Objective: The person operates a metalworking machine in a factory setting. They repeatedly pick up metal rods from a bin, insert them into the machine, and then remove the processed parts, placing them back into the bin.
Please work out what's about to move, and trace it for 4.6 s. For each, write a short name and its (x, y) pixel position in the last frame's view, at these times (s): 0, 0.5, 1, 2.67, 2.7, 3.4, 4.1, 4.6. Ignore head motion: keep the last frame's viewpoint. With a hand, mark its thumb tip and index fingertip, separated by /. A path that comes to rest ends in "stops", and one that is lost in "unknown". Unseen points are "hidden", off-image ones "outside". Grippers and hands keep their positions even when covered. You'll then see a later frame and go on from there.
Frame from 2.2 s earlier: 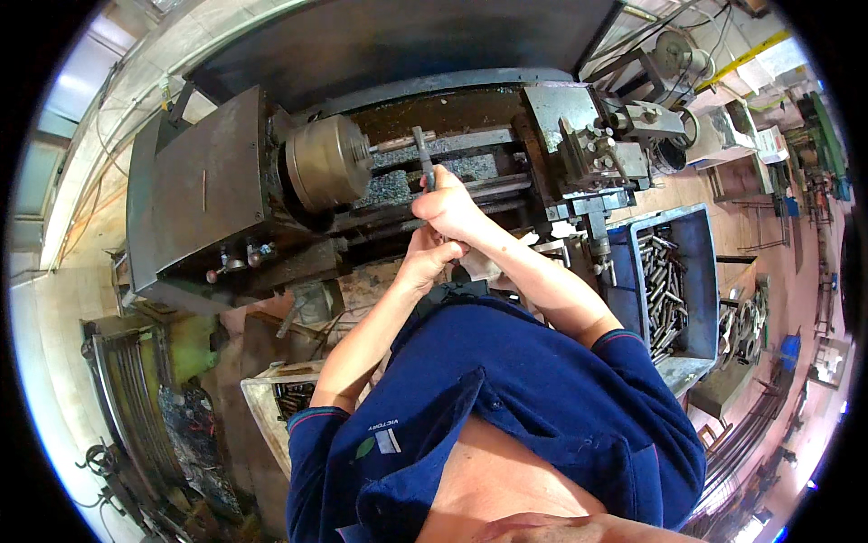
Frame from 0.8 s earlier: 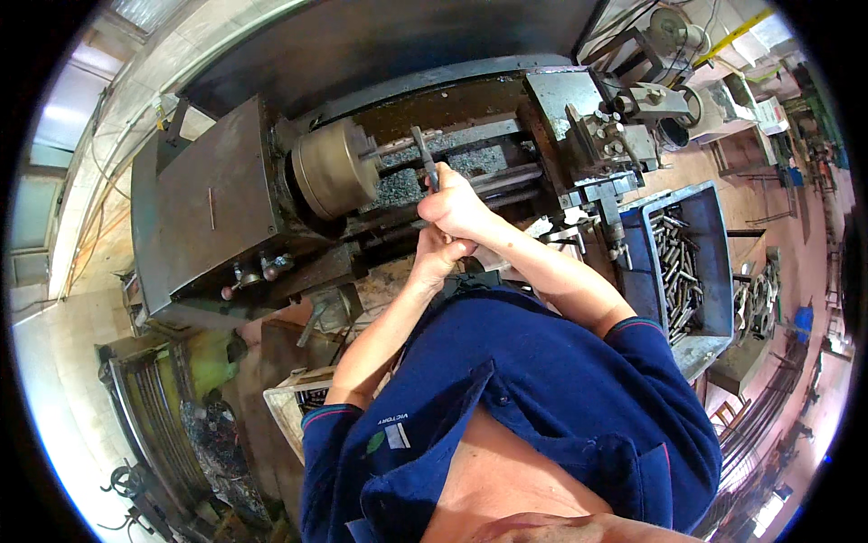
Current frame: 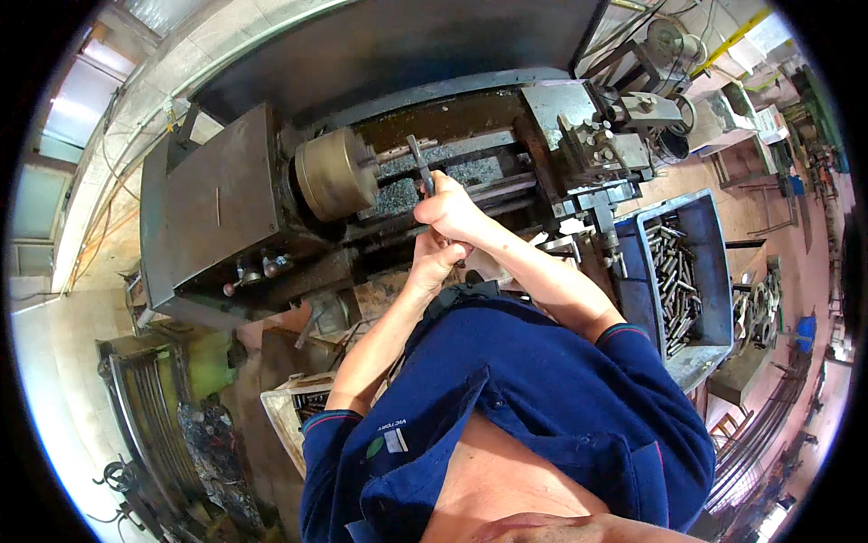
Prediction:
locking pliers: (427, 181) (443, 177) (455, 174) (659, 273) (652, 273) (531, 316) (483, 315) (465, 341)
short steel rod: (400, 151) (415, 146) (430, 142) hidden hidden hidden hidden hidden
short steel rod: hidden hidden hidden hidden hidden (325, 386) (316, 407) (417, 338)
left hand: (469, 248)/(465, 225) (479, 249)/(475, 225) (487, 248)/(482, 225) (452, 331)/(434, 313) (437, 340)/(421, 323) (315, 389)/(311, 386) (311, 419)/(312, 414) (406, 351)/(401, 340)
right hand: (424, 207)/(429, 195) (434, 203)/(438, 192) (446, 200)/(450, 189) (679, 282)/(655, 254) (670, 282)/(644, 256) (549, 312)/(518, 301) (490, 339)/(467, 320) (475, 371)/(462, 355)

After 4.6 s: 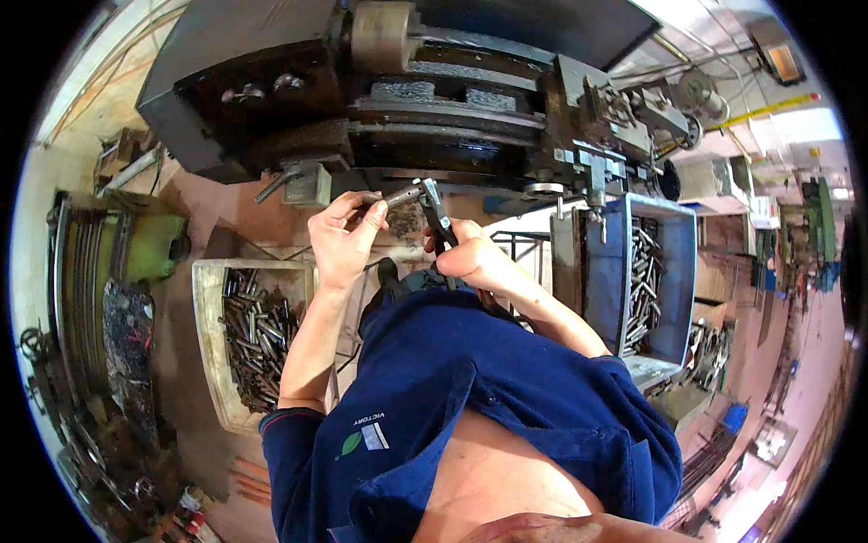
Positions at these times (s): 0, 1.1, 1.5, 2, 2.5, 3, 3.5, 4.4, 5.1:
locking pliers: (442, 228) (483, 155) (512, 110) (501, 90) (481, 84) (474, 86) (465, 82) (465, 84) (485, 83)
short steel rod: (399, 197) (478, 115) (505, 78) (489, 59) (466, 55) (458, 57) (450, 54) (448, 53) (472, 52)
left hand: (383, 205)/(381, 195) (466, 237)/(468, 201) (506, 180)/(509, 153) (514, 149)/(508, 139) (489, 150)/(487, 141) (484, 150)/(481, 138) (487, 151)/(487, 141) (484, 149)/(481, 141) (495, 144)/(488, 145)
right hand: (444, 262)/(432, 247) (462, 164)/(470, 164) (494, 122)/(498, 106) (487, 102)/(488, 100) (459, 96)/(465, 97) (454, 99)/(463, 96) (454, 100)/(461, 96) (450, 100)/(457, 99) (466, 95)/(467, 99)

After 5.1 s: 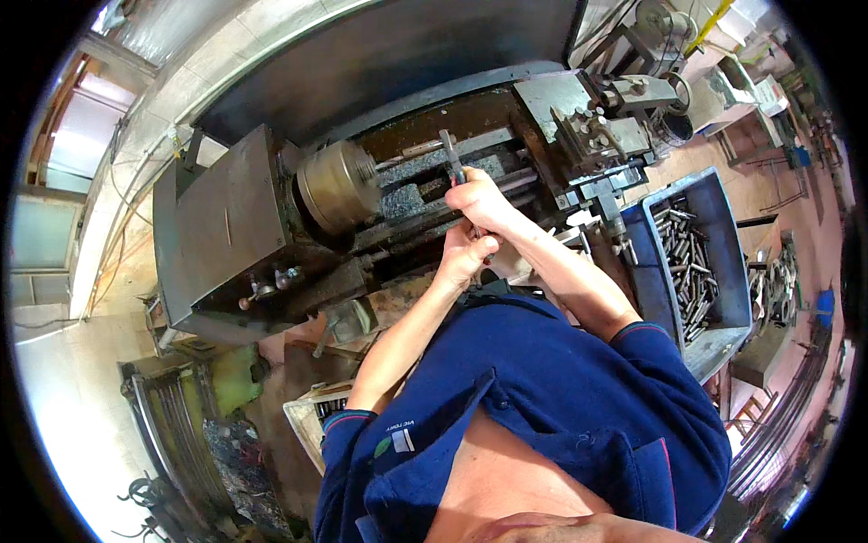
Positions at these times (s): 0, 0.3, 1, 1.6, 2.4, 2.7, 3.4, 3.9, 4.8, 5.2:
locking pliers: (457, 172) (438, 180) (551, 239) (566, 282) (697, 289) (676, 270) (558, 308) (511, 324) (498, 333) (488, 339)
short steel rod: (429, 147) (403, 157) (538, 197) (551, 234) hidden hidden hidden hidden hidden hidden
short steel rod: hidden hidden hidden hidden hidden hidden hidden (332, 408) (457, 335) (447, 328)
left hand: (493, 239)/(490, 230) (485, 238)/(482, 228) (550, 321)/(553, 290) (578, 339)/(570, 310) (545, 337)/(532, 314) (414, 371)/(409, 364) (342, 387)/(337, 390) (339, 416)/(337, 410) (451, 352)/(442, 332) (441, 344)/(432, 323)
right hand: (445, 197)/(449, 197) (434, 201)/(440, 196) (533, 259)/(541, 249) (567, 309)/(565, 287) (719, 295)/(698, 256) (699, 279)/(666, 245) (581, 306)/(551, 293) (517, 330)/(498, 318) (502, 365)/(499, 344) (491, 366)/(489, 352)

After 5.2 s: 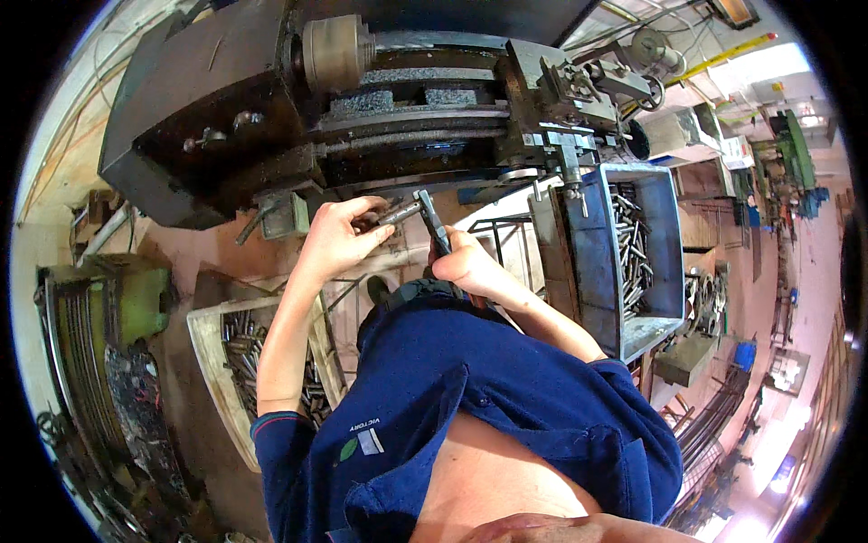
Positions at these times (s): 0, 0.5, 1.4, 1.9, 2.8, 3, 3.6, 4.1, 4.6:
locking pliers: (439, 238) (474, 150) (468, 91) (421, 86) (432, 90) (420, 87) (434, 87) (420, 82) (430, 81)
short steel rod: (399, 214) (465, 107) (451, 60) (400, 59) (409, 62) (400, 61) (412, 60) (398, 55) (405, 53)
left hand: (389, 229)/(383, 209) (468, 238)/(459, 208) (490, 154)/(478, 134) (457, 155)/(450, 137) (457, 161)/(454, 144) (459, 157)/(455, 145) (461, 154)/(456, 144) (457, 143)/(450, 135) (458, 145)/(452, 136)
right hand: (439, 267)/(436, 255) (457, 165)/(461, 158) (456, 106)/(459, 103) (412, 105)/(418, 103) (416, 109)/(422, 106) (415, 108)/(421, 104) (418, 106)/(425, 102) (412, 100)/(416, 98) (419, 97)/(424, 99)

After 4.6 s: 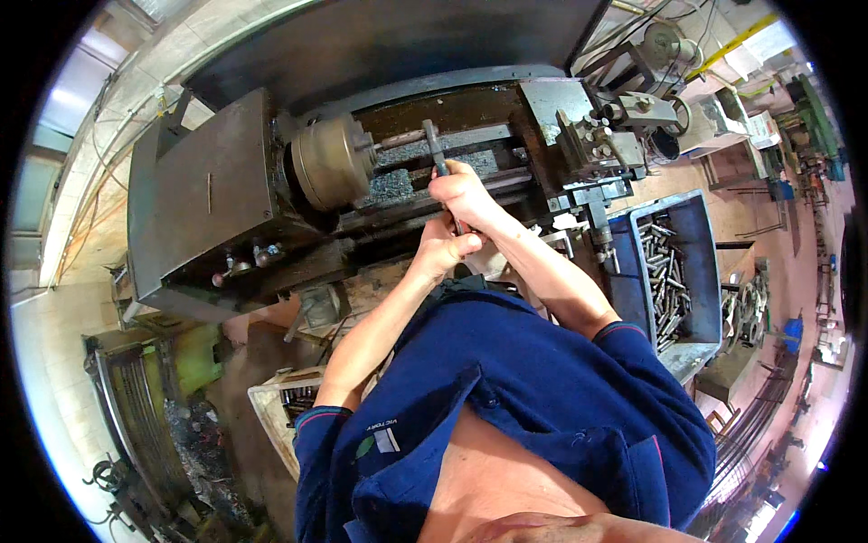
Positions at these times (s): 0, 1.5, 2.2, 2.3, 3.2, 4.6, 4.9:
locking pliers: (441, 166) (651, 272) (510, 310) (504, 319) (445, 337) (494, 260) (494, 200)
short steel rod: hidden hidden (305, 385) (307, 378) (317, 390) (479, 218) (480, 160)
left hand: (479, 241)/(474, 218) (440, 335)/(416, 317) (307, 393)/(302, 393) (305, 387)/(300, 385) (316, 407)/(328, 409) (470, 332)/(468, 295) (511, 283)/(501, 246)
right hand: (433, 186)/(438, 186) (671, 285)/(644, 249) (529, 312)/(493, 291) (522, 321)/(488, 297) (459, 360)/(433, 340) (481, 272)/(481, 261) (478, 217)/(481, 205)

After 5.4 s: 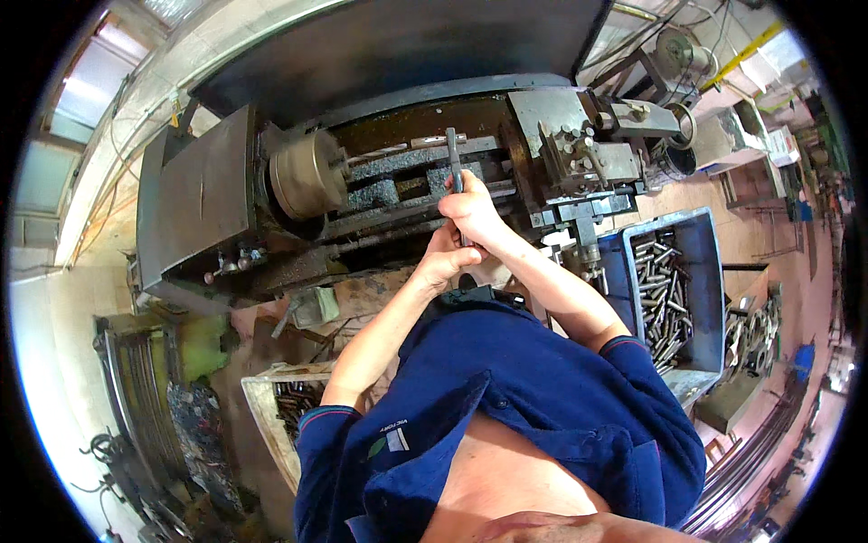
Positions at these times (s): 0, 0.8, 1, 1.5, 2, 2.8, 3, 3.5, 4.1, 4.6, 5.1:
locking pliers: (456, 179) (403, 186) (408, 179) (387, 174) (389, 165) (384, 159) (371, 156) (386, 153) (437, 159) (538, 272) (662, 314)
short steel rod: (437, 141) (377, 157) (379, 153) (367, 152) (368, 148) (365, 142) (356, 140) (367, 136) (414, 137) (556, 238) hidden
left hand: (481, 256)/(478, 222) (442, 254)/(442, 242) (444, 248)/(440, 240) (430, 241)/(425, 234) (432, 246)/(427, 229) (424, 232)/(426, 221) (411, 230)/(412, 213) (412, 229)/(417, 212) (451, 232)/(450, 220) (494, 327)/(502, 277) (436, 339)/(423, 317)
right hand: (445, 202)/(448, 187) (396, 218)/(400, 202) (400, 209)/(411, 197) (379, 211)/(392, 203) (366, 199)/(372, 194) (361, 190)/(369, 184) (358, 187)/(364, 181) (368, 181)/(378, 175) (415, 178)/(423, 175) (516, 280)/(518, 264) (675, 315)/(661, 294)

